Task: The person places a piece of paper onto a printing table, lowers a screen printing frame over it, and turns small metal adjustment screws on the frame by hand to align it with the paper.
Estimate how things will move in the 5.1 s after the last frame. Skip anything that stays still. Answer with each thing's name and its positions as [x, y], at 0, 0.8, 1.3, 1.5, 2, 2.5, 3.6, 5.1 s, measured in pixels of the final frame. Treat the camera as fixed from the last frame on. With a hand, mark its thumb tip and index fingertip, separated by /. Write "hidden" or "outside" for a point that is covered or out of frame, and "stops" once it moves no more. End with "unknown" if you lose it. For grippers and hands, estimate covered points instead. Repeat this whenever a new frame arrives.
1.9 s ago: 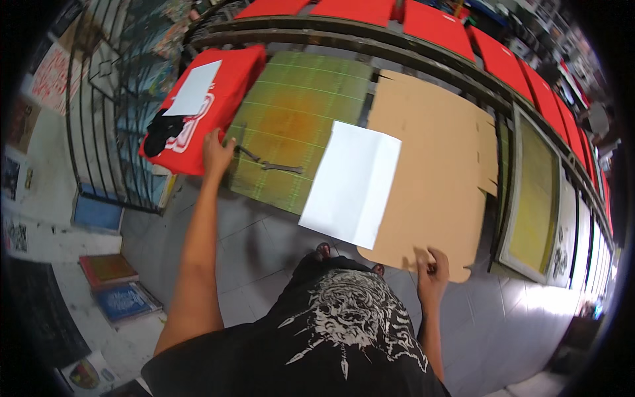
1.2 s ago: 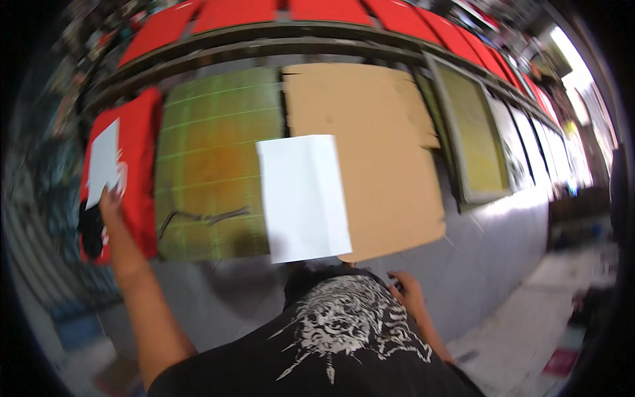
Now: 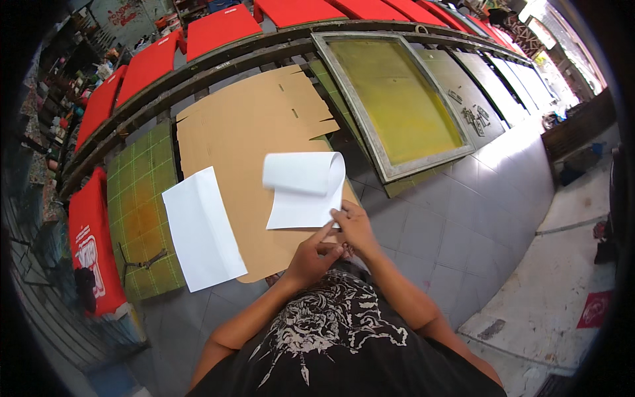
white paper sheet: [305, 189] [342, 167] [327, 170] [321, 170] [303, 181] [316, 178] [367, 143] [352, 151]
screen printing frame with yellow mesh: [394, 102] [394, 102] [394, 102] [394, 102] [393, 103] [392, 97] [399, 71] [401, 72]
left hand: [334, 247]/[333, 225] [344, 223]/[325, 192] [310, 223]/[286, 218] [307, 220]/[309, 218] [259, 217]/[248, 205] [271, 202]/[261, 185] [330, 162]/[320, 150] [363, 180]/[362, 156]
right hand: [332, 210]/[328, 206] [386, 204]/[384, 200] [357, 208]/[353, 205] [344, 211]/[339, 205] [458, 147]/[474, 143] [469, 130]/[472, 129] [485, 94]/[487, 99] [484, 98]/[485, 102]

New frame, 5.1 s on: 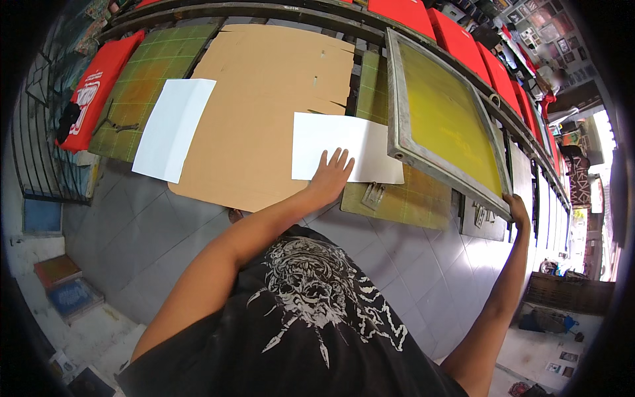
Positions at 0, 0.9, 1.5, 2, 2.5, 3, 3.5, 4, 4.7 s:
white paper sheet: [345, 148] [356, 158] [356, 158] [356, 158] [356, 158] [352, 157] [354, 160] [356, 162] [359, 164]
screen printing frame with yellow mesh: [449, 119] [449, 119] [462, 119] [459, 114] [463, 118] [461, 117] [462, 117] [471, 117] [472, 115]
slotted metal bracket with screws: [373, 196] [373, 196] [371, 191] [334, 197] hidden hidden hidden hidden [243, 161]
left hand: [337, 181]/[351, 159] [391, 99]/[405, 115] [405, 94]/[407, 104] [412, 93]/[414, 101] [413, 97]/[413, 106] [415, 95]/[415, 104] [415, 91]/[414, 99] [417, 87]/[414, 95] [410, 79]/[416, 88]
right hand: [506, 195]/[505, 200] [507, 192]/[504, 199] [365, 192]/[397, 182] [327, 205]/[345, 181] [230, 164]/[238, 142] [400, 175]/[407, 176] [403, 193]/[409, 190] [368, 189]/[383, 174] [334, 191]/[329, 170]

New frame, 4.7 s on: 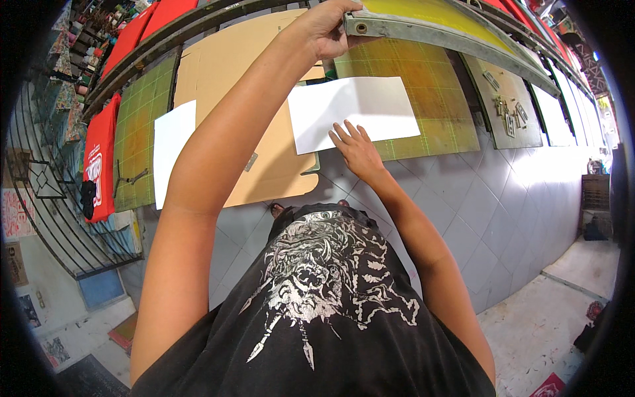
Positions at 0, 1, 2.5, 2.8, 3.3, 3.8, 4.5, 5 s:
screen printing frame with yellow mesh: [446, 18] [428, 35] [206, 91] [234, 90] [244, 99] [248, 105] stops
slotted metal bracket with screws: [251, 162] [251, 162] hidden [379, 148] [360, 141] [363, 145] [362, 140] [358, 139]
left hand: [356, 8]/[369, 13] [399, 57]/[383, 60] [157, 195]/[160, 188] [178, 186]/[179, 179] [194, 186]/[195, 181] [196, 187]/[197, 183] [196, 182]/[189, 179] [196, 182]/[189, 177]
right hand: [347, 150]/[333, 132] [532, 125]/[516, 112] [316, 138]/[311, 134] [394, 147]/[377, 140] [367, 140]/[354, 133] [367, 145]/[357, 137] [367, 141]/[361, 133] [363, 140]/[362, 131]

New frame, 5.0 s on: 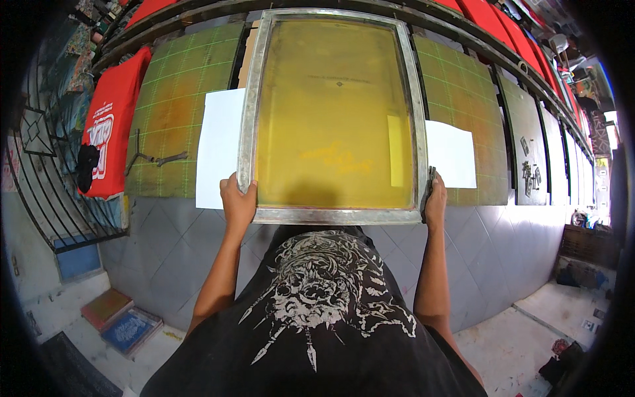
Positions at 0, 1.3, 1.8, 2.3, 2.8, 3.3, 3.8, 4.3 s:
left hand: [252, 183]/[241, 174] [246, 182]/[234, 174] [247, 182]/[234, 174] [247, 181]/[231, 169] [247, 180]/[232, 168] [245, 180]/[232, 168] [247, 180]/[232, 167] [249, 178]/[227, 162]

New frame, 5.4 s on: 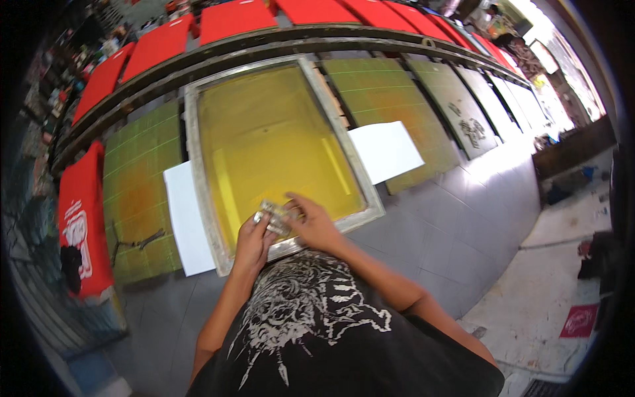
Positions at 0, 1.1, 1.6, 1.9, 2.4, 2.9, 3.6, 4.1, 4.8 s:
slotted metal bracket with screws: [276, 217] [253, 167] [239, 143] [234, 134] [228, 146] [226, 119] [298, 69] [299, 68] [313, 58]
left hand: [268, 214]/[275, 211] [252, 161]/[256, 161] [235, 138]/[242, 136] [226, 134]/[231, 129] [221, 143]/[221, 146] [226, 113]/[224, 113] [296, 72]/[298, 72] [296, 69]/[300, 70] [288, 74]/[282, 68]
right hand: [285, 219]/[288, 197] [261, 140]/[257, 139] [247, 131]/[243, 127] [242, 123]/[239, 121] [235, 134]/[233, 137] [237, 112]/[234, 106] [302, 73]/[304, 64] [304, 74]/[307, 63] [316, 59]/[317, 52]

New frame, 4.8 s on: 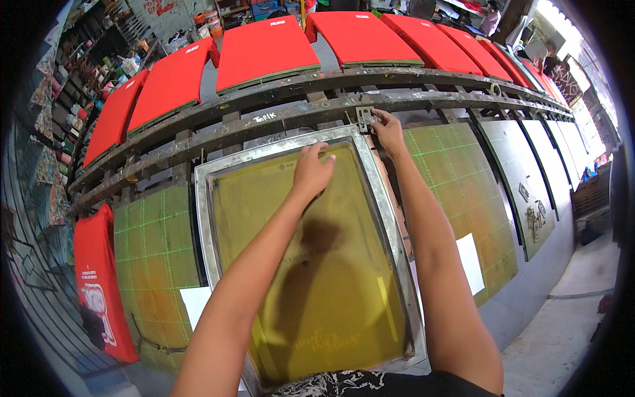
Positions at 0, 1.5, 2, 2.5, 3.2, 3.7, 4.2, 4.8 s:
slotted metal bracket with screws: [365, 119] [352, 120] stops
left hand: [333, 157]/[325, 143] [349, 137]/[351, 123] [349, 140]/[345, 120] [352, 141]/[347, 121] [362, 140]/[343, 112] stops
right hand: [369, 121]/[370, 111] [359, 122]/[359, 118] [355, 124]/[356, 119] [357, 125]/[357, 120] stops

